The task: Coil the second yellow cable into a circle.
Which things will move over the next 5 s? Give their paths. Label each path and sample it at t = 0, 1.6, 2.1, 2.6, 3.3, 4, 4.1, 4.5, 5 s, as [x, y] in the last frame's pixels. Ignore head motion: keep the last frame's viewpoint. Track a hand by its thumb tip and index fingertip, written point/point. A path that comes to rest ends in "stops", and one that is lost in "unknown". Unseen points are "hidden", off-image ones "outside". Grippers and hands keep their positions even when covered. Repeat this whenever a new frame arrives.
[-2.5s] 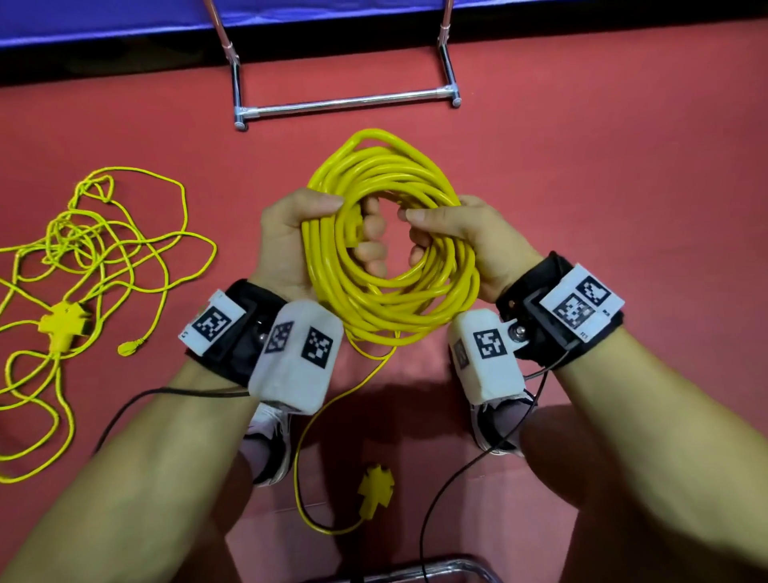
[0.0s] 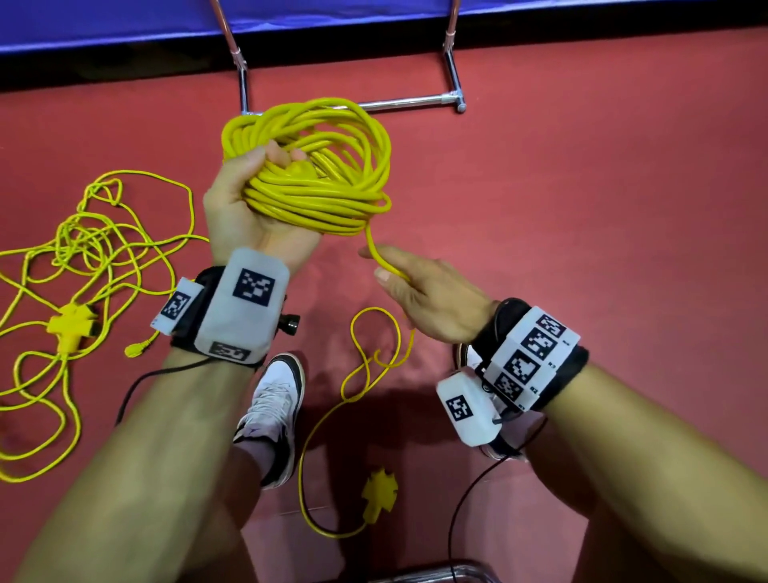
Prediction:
yellow extension cable: [312, 168] [408, 283] [392, 269] [375, 254] [353, 275] hidden hidden hidden hidden
left hand: [272, 157]/[279, 157] [412, 279]/[399, 279] unknown
right hand: [374, 270]/[361, 252] [431, 220]/[435, 207] unknown

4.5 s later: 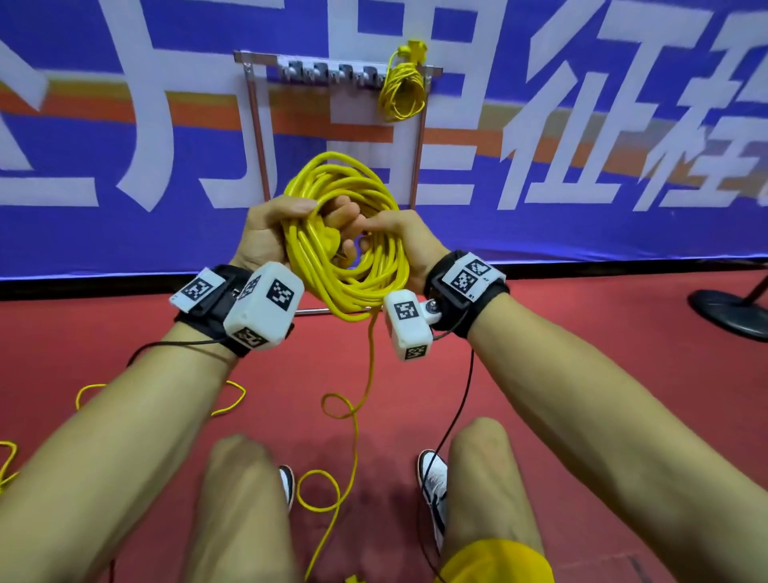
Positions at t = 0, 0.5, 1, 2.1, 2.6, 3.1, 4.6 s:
yellow extension cable: [346, 237] [331, 218] [278, 202] [344, 356] [343, 318] [298, 269] [300, 286]
left hand: [324, 208]/[352, 205] [301, 181]/[302, 191] [308, 186]/[286, 190] [357, 350]/[359, 343] [330, 299]/[339, 295] [292, 247]/[286, 256] [326, 330]/[312, 309]
right hand: [350, 226]/[341, 217] [391, 220]/[356, 280] [355, 323]/[367, 333] [369, 290]/[358, 279] [379, 303]/[380, 309] [351, 354]/[358, 370] [360, 345]/[366, 343]

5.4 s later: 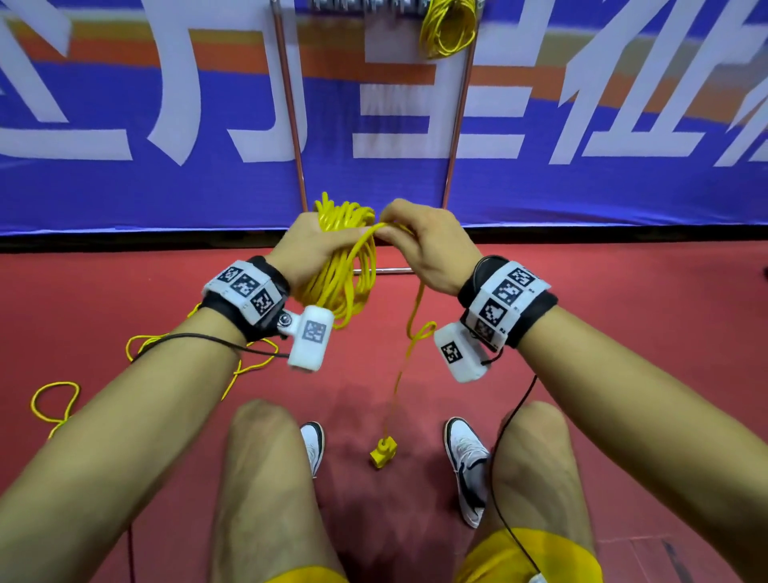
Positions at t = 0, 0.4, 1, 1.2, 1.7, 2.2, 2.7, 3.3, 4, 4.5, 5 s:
yellow extension cable: [342, 262] [355, 259] [315, 219] [318, 222] [358, 217] [371, 260] [335, 184] [267, 217] [381, 324] [381, 318] [362, 248]
left hand: [377, 225]/[360, 241] [372, 257]/[373, 241] [337, 204]/[339, 184] [336, 210]/[338, 189] [366, 195]/[364, 192] [371, 232]/[359, 226] [296, 135]/[313, 145] [302, 200]/[290, 217] [395, 289]/[405, 305] [358, 226]/[407, 294] [342, 211]/[367, 210]
right hand: [377, 225]/[384, 228] [385, 230]/[400, 221] [379, 262]/[384, 272] [423, 214]/[420, 223] [403, 205]/[398, 212] [392, 175]/[394, 168] [370, 305]/[371, 313] [373, 331]/[371, 335] [397, 228]/[391, 219] [389, 243]/[403, 245] [417, 294]/[426, 300]

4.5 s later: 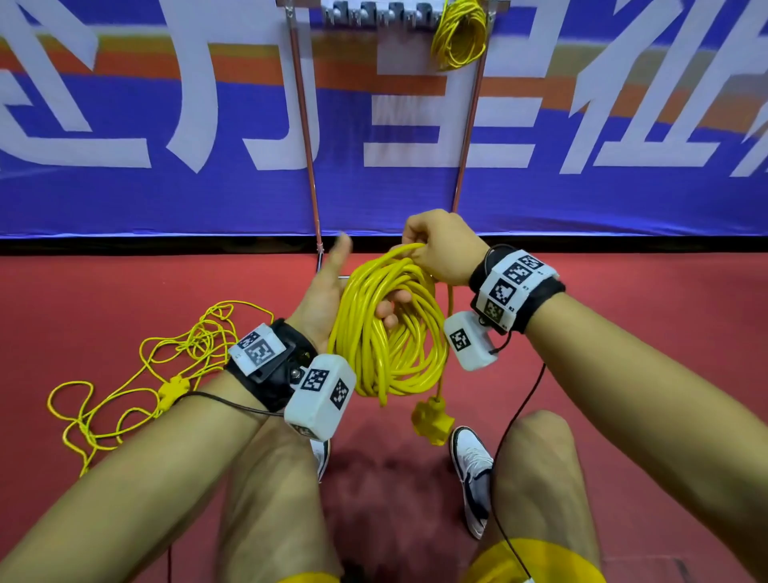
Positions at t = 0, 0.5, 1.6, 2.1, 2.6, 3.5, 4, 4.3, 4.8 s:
yellow extension cable: [388, 325] [371, 255] [318, 261] [347, 306] [380, 301] [395, 256] [387, 237] [381, 225] [384, 48]
left hand: [366, 234]/[414, 301] [351, 220]/[375, 219] [323, 223]/[316, 233] [351, 270]/[349, 276] [327, 228]/[387, 237] [357, 218]/[320, 216] [370, 228]/[367, 221] [368, 217]/[367, 204] [365, 48]/[361, 38]
right hand: [397, 251]/[411, 253] [424, 301]/[433, 307] [382, 335]/[336, 299] [343, 304]/[370, 316] [348, 291]/[360, 286] [403, 252]/[405, 243] [399, 223]/[393, 218] [389, 215]/[388, 207] [392, 34]/[398, 31]

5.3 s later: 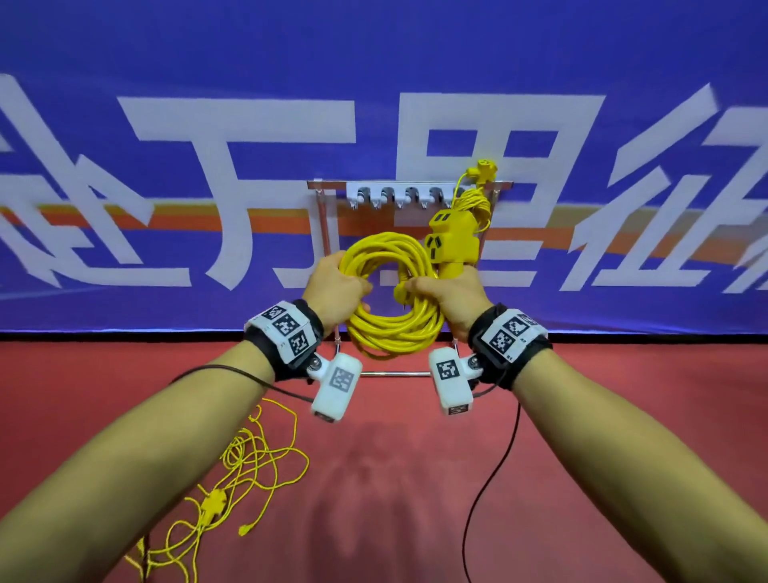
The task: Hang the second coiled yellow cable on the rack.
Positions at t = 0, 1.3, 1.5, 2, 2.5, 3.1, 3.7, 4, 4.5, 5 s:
yellow extension cable: [391, 293] [387, 206] [381, 199] [375, 198] [379, 194] [383, 196] [380, 196] [377, 197] [375, 196] [369, 196]
left hand: [363, 291]/[367, 277] [377, 204]/[370, 194] [372, 192]/[373, 185] [364, 194]/[365, 188] [371, 182]/[380, 176] [374, 187]/[376, 172] [378, 190]/[375, 181] [372, 190]/[370, 184] [372, 195]/[367, 190] [359, 196]/[357, 191]
right hand: [400, 286]/[407, 280] [392, 201]/[394, 189] [386, 197]/[389, 186] [378, 195]/[380, 181] [383, 192]/[388, 184] [388, 190]/[393, 191] [379, 188]/[384, 186] [376, 193]/[382, 187] [376, 188]/[381, 179] [378, 162]/[382, 163]

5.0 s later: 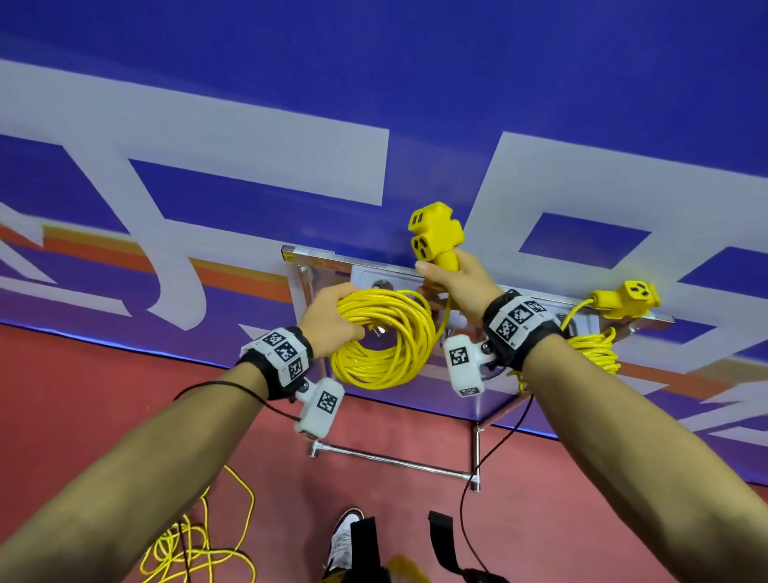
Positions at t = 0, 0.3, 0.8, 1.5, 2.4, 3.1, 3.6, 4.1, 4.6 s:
yellow extension cable: [384, 338] [392, 324] [405, 341] [401, 339] [400, 331] [389, 317] [393, 310] [397, 315] [395, 323]
left hand: [364, 335]/[364, 315] [370, 327]/[365, 307] [397, 331]/[392, 295] [394, 336]/[389, 295] [379, 318]/[374, 300] [376, 301]/[377, 289] [385, 294]/[384, 275] [382, 294]/[381, 258] [394, 305]/[386, 273]
right hand: [417, 267]/[425, 271] [410, 302]/[411, 280] [406, 326]/[402, 287] [388, 319]/[398, 280] [444, 299]/[446, 330] [393, 300]/[399, 296] [408, 284]/[409, 287] [411, 289]/[416, 308] [398, 319]/[409, 309]

